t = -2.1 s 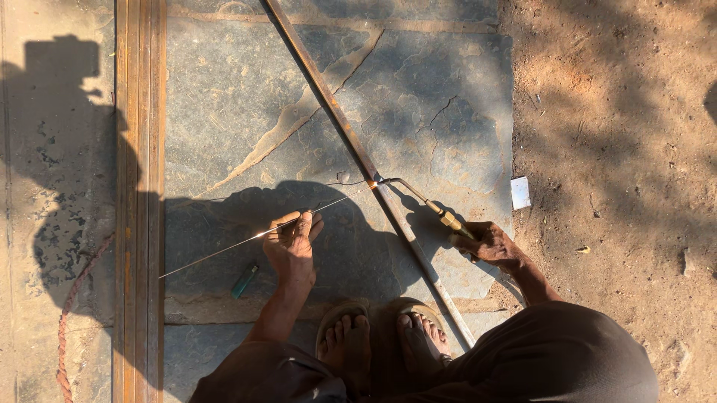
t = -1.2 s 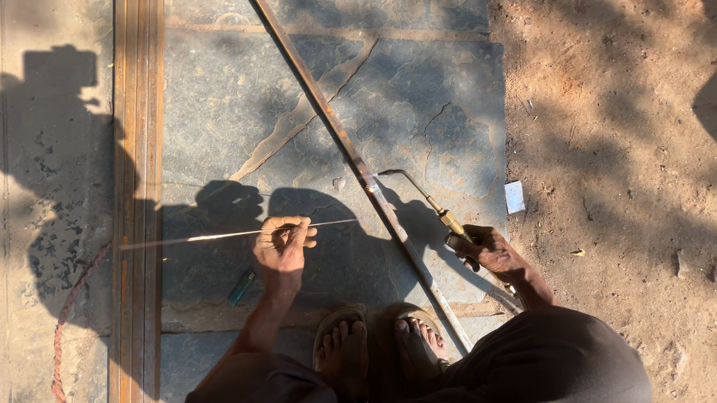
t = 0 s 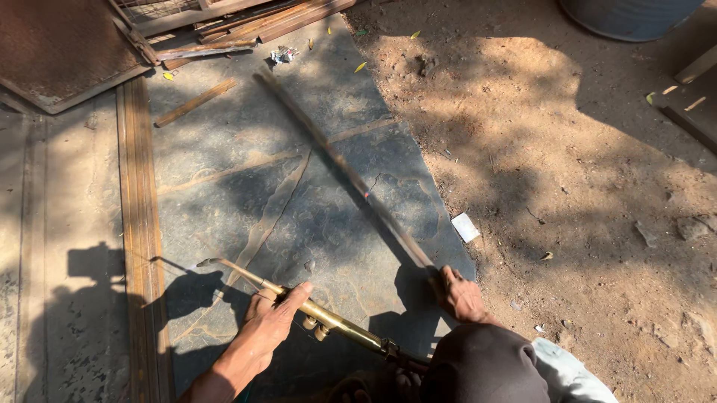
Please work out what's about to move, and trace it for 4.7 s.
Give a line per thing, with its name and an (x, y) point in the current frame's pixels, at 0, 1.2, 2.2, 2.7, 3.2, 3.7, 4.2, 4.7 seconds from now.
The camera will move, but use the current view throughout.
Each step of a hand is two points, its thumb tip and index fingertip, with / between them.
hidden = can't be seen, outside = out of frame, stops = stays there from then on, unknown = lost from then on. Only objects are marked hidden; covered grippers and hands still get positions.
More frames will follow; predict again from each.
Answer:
brass gas welding torch: (305, 306) (302, 301) (302, 294) (310, 291) (322, 285) (272, 257) (383, 236) (421, 285)
thin filler rod: (241, 274) (235, 260) (249, 254) (228, 258) (200, 264) (160, 272) outside hidden
long welded square steel tube: (353, 179) (529, 97) (566, 154) (643, 131) outside hidden hidden hidden
left hand: (305, 286)/(297, 304) (303, 281)/(293, 298) (288, 297)/(307, 275) unknown
right hand: (430, 278)/(442, 271) (547, 148)/(509, 126) (527, 271)/(523, 280) (669, 249)/(681, 254) (374, 327)/(363, 310) (314, 271)/(315, 277) (389, 257)/(392, 257) (448, 321)/(454, 309)

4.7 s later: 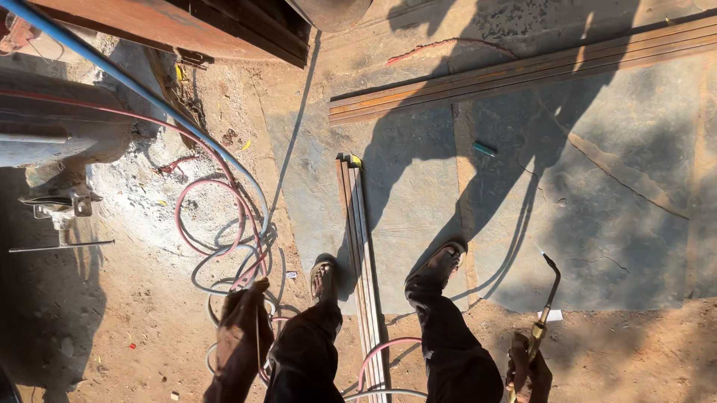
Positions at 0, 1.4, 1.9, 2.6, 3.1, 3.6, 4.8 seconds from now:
brass gas welding torch: (538, 330) (477, 198) (442, 196) stops
thin filler rod: (258, 336) (305, 133) (302, 127) stops
rusty square steel tube: (357, 280) (357, 280) (350, 241) (350, 238) (347, 234) (348, 231) (339, 222)
red gas hose: (230, 190) (231, 180) (241, 190) (245, 196) (245, 201) (238, 195) (237, 191)
blue-grey gas hose: (190, 129) (212, 192) (215, 168) (221, 180) (223, 187) (214, 195) (215, 197)
left hand: (258, 301)/(266, 286) (302, 125)/(297, 116) (355, 183)/(358, 171) (358, 177)/(347, 168) (347, 187)/(336, 180) (344, 187)/(344, 184) (334, 173)/(343, 178)
right hand: (515, 342)/(514, 339) (458, 214)/(465, 208) (426, 208)/(432, 207) (426, 210)/(434, 205) (434, 212)/(437, 207) (432, 209)/(435, 205) (427, 211)/(431, 210)

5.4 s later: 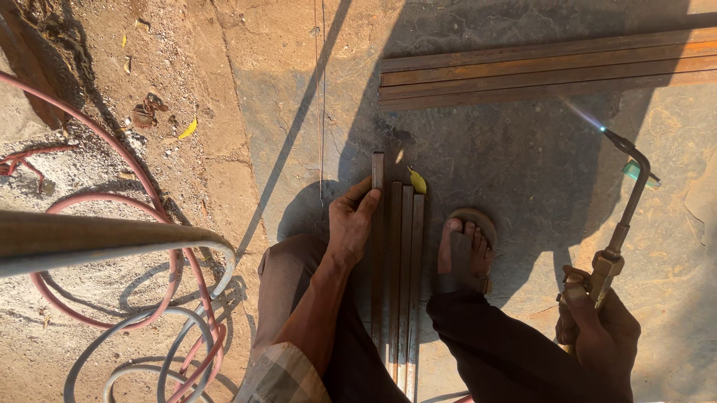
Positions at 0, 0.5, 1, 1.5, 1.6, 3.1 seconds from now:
brass gas welding torch: (607, 264) (617, 259) (623, 216) (582, 183) (574, 188) (631, 233)
rusty square steel tube: (378, 269) (379, 242) (376, 245) (382, 242) (381, 241) (383, 281)
red gas hose: (168, 224) (160, 215) (160, 234) (148, 239) (145, 235) (186, 234)
blue-grey gas hose: (123, 241) (140, 245) (225, 145) (355, 148) (352, 138) (109, 238)
left hand: (377, 192)/(378, 179) (395, 154)/(375, 138) (404, 204)/(377, 169) (416, 197)/(388, 165) (415, 197)/(385, 166) (374, 208)/(356, 218)
right hand: (573, 285)/(564, 274) (582, 284)/(570, 268) (594, 256)/(589, 249) (564, 232)/(582, 213) (562, 237)/(578, 217) (597, 271)/(605, 251)

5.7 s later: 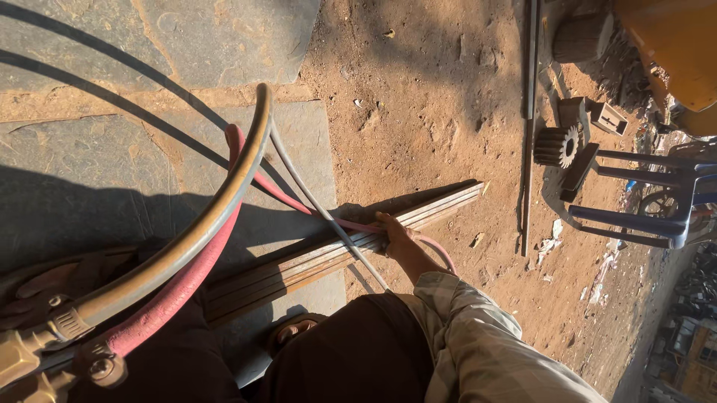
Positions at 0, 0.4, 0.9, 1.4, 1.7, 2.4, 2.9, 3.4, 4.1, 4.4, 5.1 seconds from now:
brass gas welding torch: (17, 356) outside outside outside outside outside outside hidden outside outside outside
rusty square steel tube: (336, 244) (213, 325) (213, 325) (41, 402) (31, 402) outside outside outside outside outside outside
red gas hose: (213, 252) (222, 269) outside outside outside outside outside outside outside outside outside
blue-grey gas hose: (224, 201) (219, 154) outside outside outside outside outside outside outside outside outside
left hand: (7, 299)/(37, 321) outside outside outside outside outside outside outside outside outside outside
right hand: (370, 203)/(362, 218) (391, 146)/(397, 142) outside outside outside outside outside outside outside outside outside

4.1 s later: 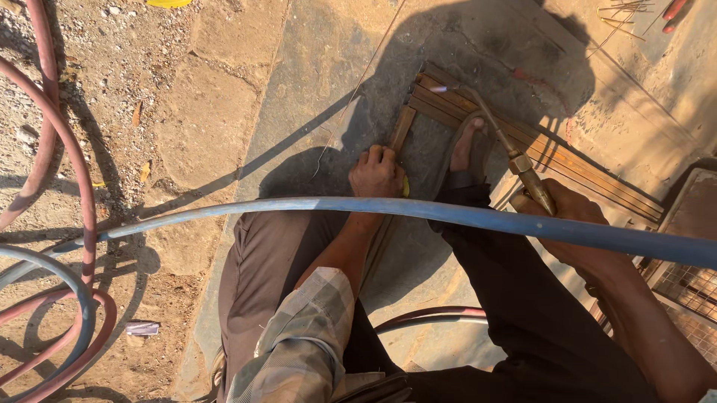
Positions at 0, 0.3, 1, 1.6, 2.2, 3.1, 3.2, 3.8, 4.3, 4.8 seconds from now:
brass gas welding torch: (520, 165) (502, 151) (491, 148) (494, 156) (484, 149) stops
rusty square steel tube: (379, 190) (381, 186) (386, 181) (386, 180) (386, 177) stops
red gas hose: (81, 168) (78, 181) (83, 195) (83, 198) stops
blue-grey gas hose: (336, 205) (338, 151) (338, 173) (337, 160) (334, 149) (333, 155) (333, 157) stops
right hand: (519, 205)/(533, 209) (503, 190)/(525, 198) (494, 186)/(510, 181) (489, 184)/(518, 201) stops

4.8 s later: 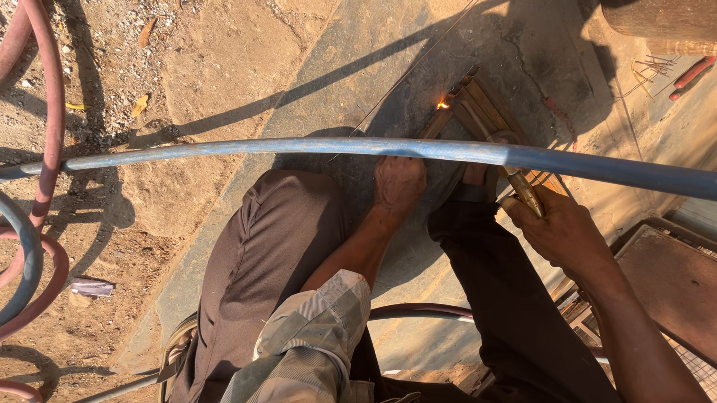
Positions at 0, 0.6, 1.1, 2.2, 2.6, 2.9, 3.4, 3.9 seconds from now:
brass gas welding torch: (514, 175) (561, 158) (588, 201) (447, 206) (426, 199) stops
thin filler rod: (403, 76) (403, 76) (403, 76) (421, 83) (441, 209) (359, 154) (351, 158) (341, 133)
rusty square steel tube: (403, 176) (400, 181) (380, 193) (360, 223) stops
red gas hose: (55, 123) (56, 114) (55, 68) (192, 66) (192, 69) (160, 59) (136, 96) (141, 99)
blue-grey gas hose: (347, 146) (363, 149) (387, 148) outside outside outside outside (107, 20)
left hand: (419, 162)/(415, 159) (417, 160)/(415, 160) (416, 162)/(408, 156) (415, 108)/(413, 105) (453, 196)/(464, 195) (415, 143)/(424, 134) (418, 140)/(424, 131) (415, 138)/(416, 125)
right hand: (508, 204)/(527, 227) (542, 192)/(536, 205) (570, 220)/(554, 232) (436, 226)/(420, 228) (413, 225)/(405, 221) (413, 224)/(404, 225) (417, 224)/(407, 225) (422, 222)/(405, 224)

